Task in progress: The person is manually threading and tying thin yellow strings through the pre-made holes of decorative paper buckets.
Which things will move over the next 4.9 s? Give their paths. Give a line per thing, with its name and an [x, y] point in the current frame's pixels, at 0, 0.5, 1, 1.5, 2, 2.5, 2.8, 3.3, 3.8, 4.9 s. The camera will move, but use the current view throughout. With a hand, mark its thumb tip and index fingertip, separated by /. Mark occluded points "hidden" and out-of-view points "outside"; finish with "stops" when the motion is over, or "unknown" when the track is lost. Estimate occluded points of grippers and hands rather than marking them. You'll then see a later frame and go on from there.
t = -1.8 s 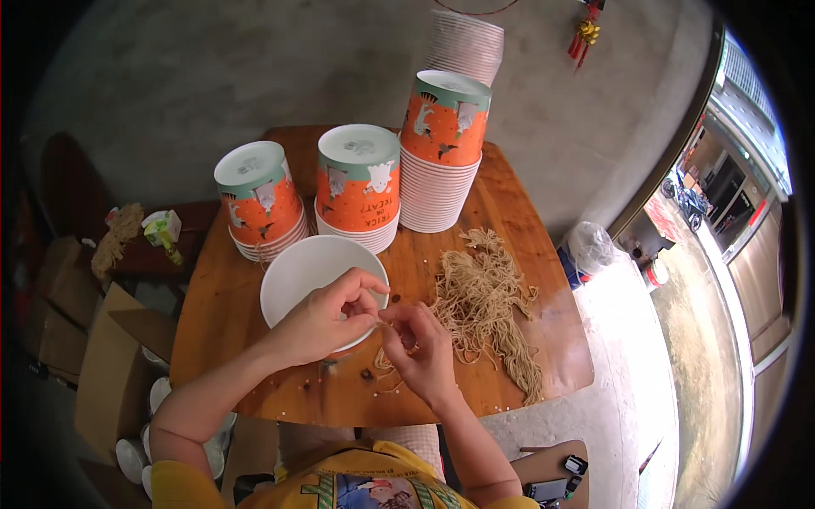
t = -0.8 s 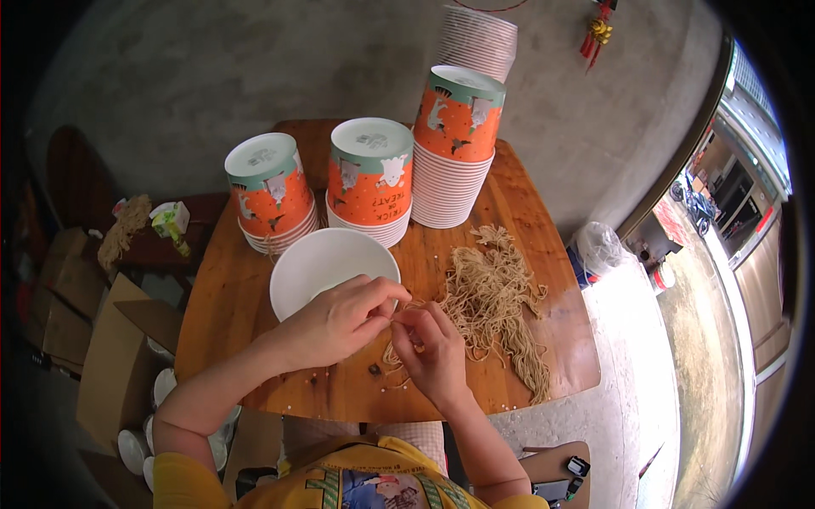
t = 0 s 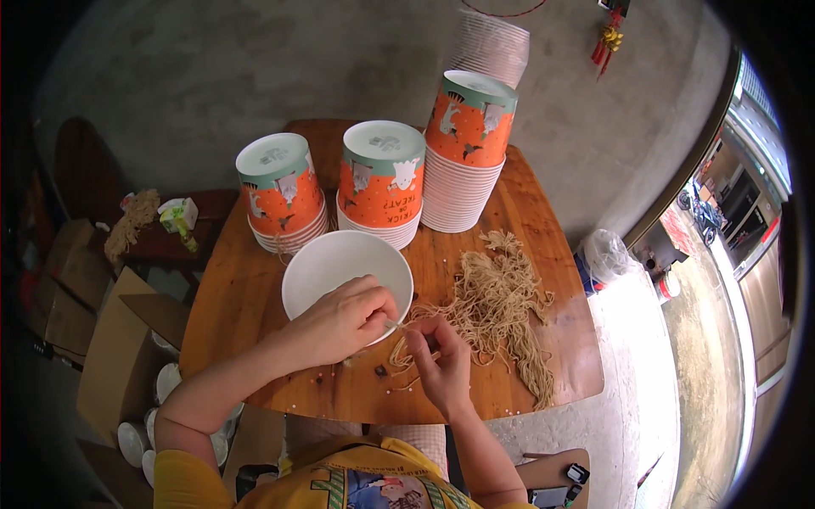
left hand: [382, 320]/[386, 314] [380, 326]/[381, 315] [391, 337]/[391, 318] [386, 326]/[385, 317] [385, 316]/[379, 318] [393, 317]/[382, 320] [393, 313]/[386, 319] [395, 313]/[388, 320] [399, 320]/[387, 319] [395, 327]/[393, 318]
right hand: [411, 332]/[414, 335] [407, 339]/[409, 339] [407, 334]/[411, 334] [408, 333]/[411, 333] [403, 333]/[408, 328] [401, 329]/[408, 326] [403, 324]/[409, 324] [413, 318]/[414, 317] [410, 327]/[413, 327] [410, 330]/[415, 329]

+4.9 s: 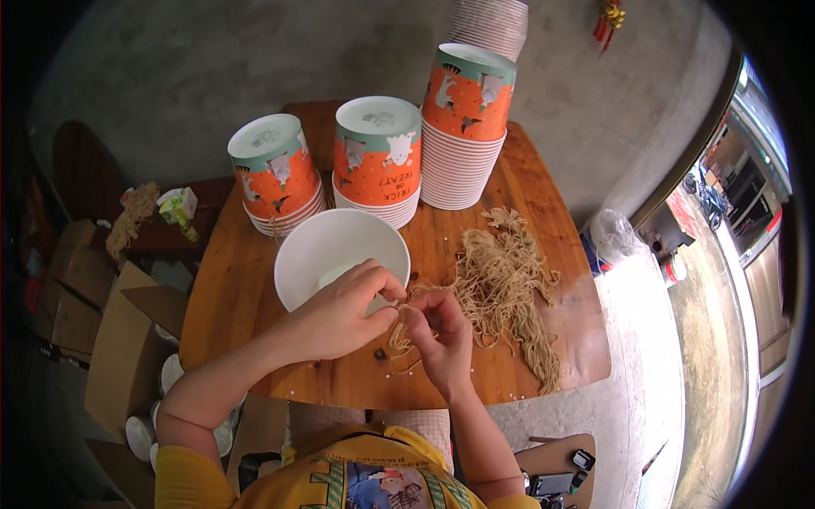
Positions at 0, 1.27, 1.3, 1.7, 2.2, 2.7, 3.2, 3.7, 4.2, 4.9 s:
orange Halloween paper bucket: [341, 270] [341, 272] [340, 272] [337, 272] [341, 274] [340, 263] [340, 263] [340, 251] [344, 242] [330, 249]
thin yellow string: [401, 305] [393, 312] [393, 312] [387, 317] [388, 317] [386, 349] [366, 336] [364, 332] [348, 334] [402, 360]
left hand: [392, 308]/[390, 299] [383, 298]/[378, 290] [383, 297]/[378, 290] [379, 296]/[377, 291] [383, 307]/[381, 302] [355, 348]/[350, 339] [361, 319]/[373, 322] [358, 311]/[368, 317] [339, 278]/[351, 285] [410, 291]/[396, 250]
right hand: [408, 311]/[413, 311] [397, 323]/[399, 326] [396, 323]/[398, 327] [385, 331]/[389, 333] [390, 326]/[396, 322] [379, 378]/[390, 355] [362, 384]/[363, 375] [360, 382]/[362, 376] [349, 395]/[352, 390] [459, 442]/[444, 434]

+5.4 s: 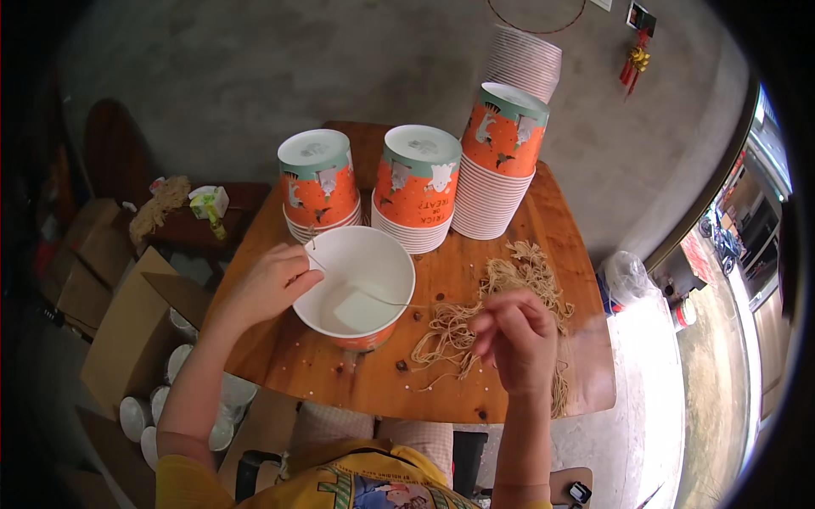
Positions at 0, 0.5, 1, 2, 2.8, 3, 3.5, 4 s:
orange Halloween paper bucket: [354, 288] [326, 282] [344, 283] [328, 285] [352, 280] [357, 281] stops
thin yellow string: [405, 304] [369, 294] [373, 297] [345, 248] [370, 245] [374, 246] stops
left hand: [317, 276]/[307, 274] [383, 302]/[371, 299] [387, 307]/[375, 305] [317, 308]/[323, 296] [366, 311]/[368, 299] [373, 315]/[374, 301] [379, 319]/[389, 300] [391, 311]/[396, 313]
right hand: [499, 310]/[487, 309] [405, 309]/[411, 308] [413, 298]/[405, 306] [367, 330]/[371, 324] [391, 330]/[392, 328] [393, 325]/[398, 320] stops

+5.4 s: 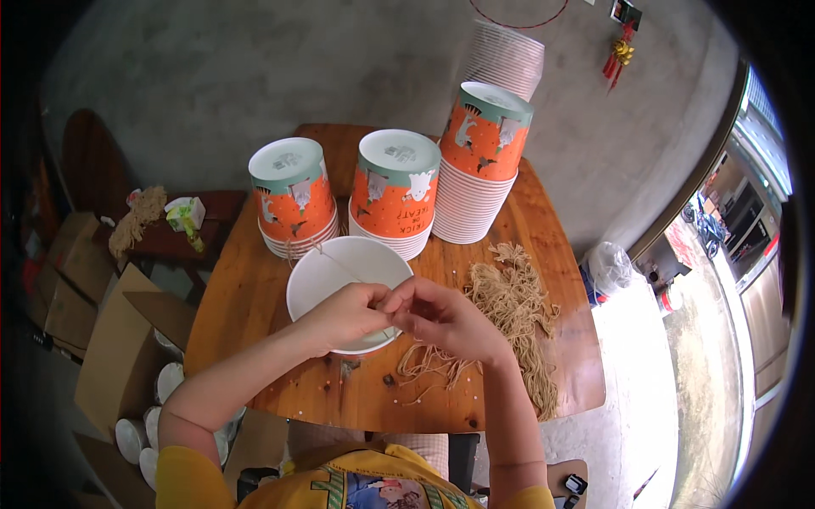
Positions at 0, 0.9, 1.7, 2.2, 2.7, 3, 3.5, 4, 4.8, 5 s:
left hand: [397, 318]/[400, 317] [403, 316]/[407, 325] [393, 325]/[401, 308] [391, 327]/[396, 310] [389, 322]/[386, 320] [388, 322]/[389, 317] [395, 328]/[403, 297] [398, 326]/[403, 296] [383, 320]/[383, 319] [385, 318]/[384, 318]
right hand: [402, 319]/[394, 310] [409, 334]/[414, 326] [413, 325]/[414, 314] [405, 326]/[413, 320] [403, 331]/[411, 325] [401, 333]/[410, 327] [407, 320]/[410, 316] [410, 328]/[414, 320] [408, 334]/[418, 328] [410, 332]/[417, 326]

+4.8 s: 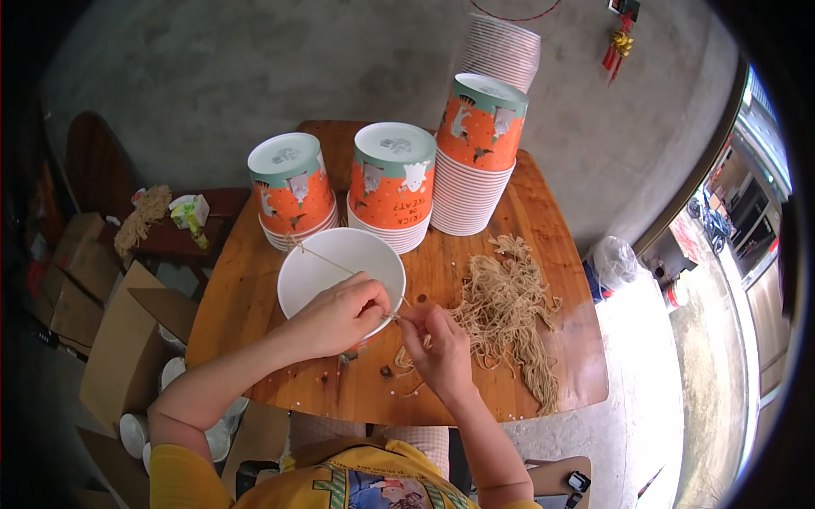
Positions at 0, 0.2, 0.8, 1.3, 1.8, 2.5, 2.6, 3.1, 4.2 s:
orange Halloween paper bucket: [341, 289] [342, 288] [341, 288] [342, 288] [341, 289] [345, 288] [344, 288] [343, 289] [339, 272]
left hand: [378, 310]/[378, 309] [380, 309]/[379, 308] [380, 312]/[380, 307] [386, 318]/[380, 311] [389, 313]/[380, 313] [383, 311]/[379, 309] [383, 308]/[378, 307] [388, 312]/[381, 313] [334, 334]/[326, 329]
right hand: [404, 324]/[413, 318] [405, 323]/[412, 317] [402, 328]/[411, 319] [400, 326]/[410, 318] [397, 328]/[408, 322] [402, 329]/[409, 327] [400, 333]/[406, 331] [390, 331]/[402, 320] [357, 362]/[361, 351]

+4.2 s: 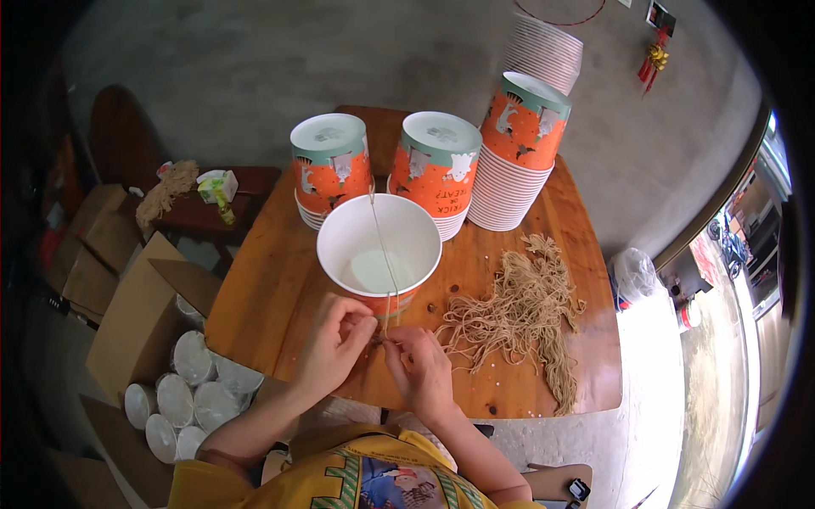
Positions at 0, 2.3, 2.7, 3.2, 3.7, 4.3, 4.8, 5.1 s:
orange Halloween paper bucket: [379, 255] [331, 105] [338, 108] [329, 134] [330, 149] stops
thin yellow string: [388, 270] [341, 226] stops
orange Halloween paper bucket: [434, 164] [434, 164] [434, 164] [434, 164] [434, 164] [434, 162] [437, 156] [436, 137]
left hand: [370, 317]/[362, 312] [309, 143]/[278, 71] [341, 136]/[290, 99] [319, 164]/[287, 135] [318, 185]/[291, 153] [309, 209]/[294, 185] [416, 251]/[419, 215] [415, 243]/[416, 206]
right hand: [389, 347]/[396, 336] [405, 135]/[395, 133] [365, 143]/[383, 124] [361, 168]/[380, 145] [362, 188]/[379, 166] [449, 169]/[458, 147] [457, 154]/[463, 141] [461, 136]/[468, 124]

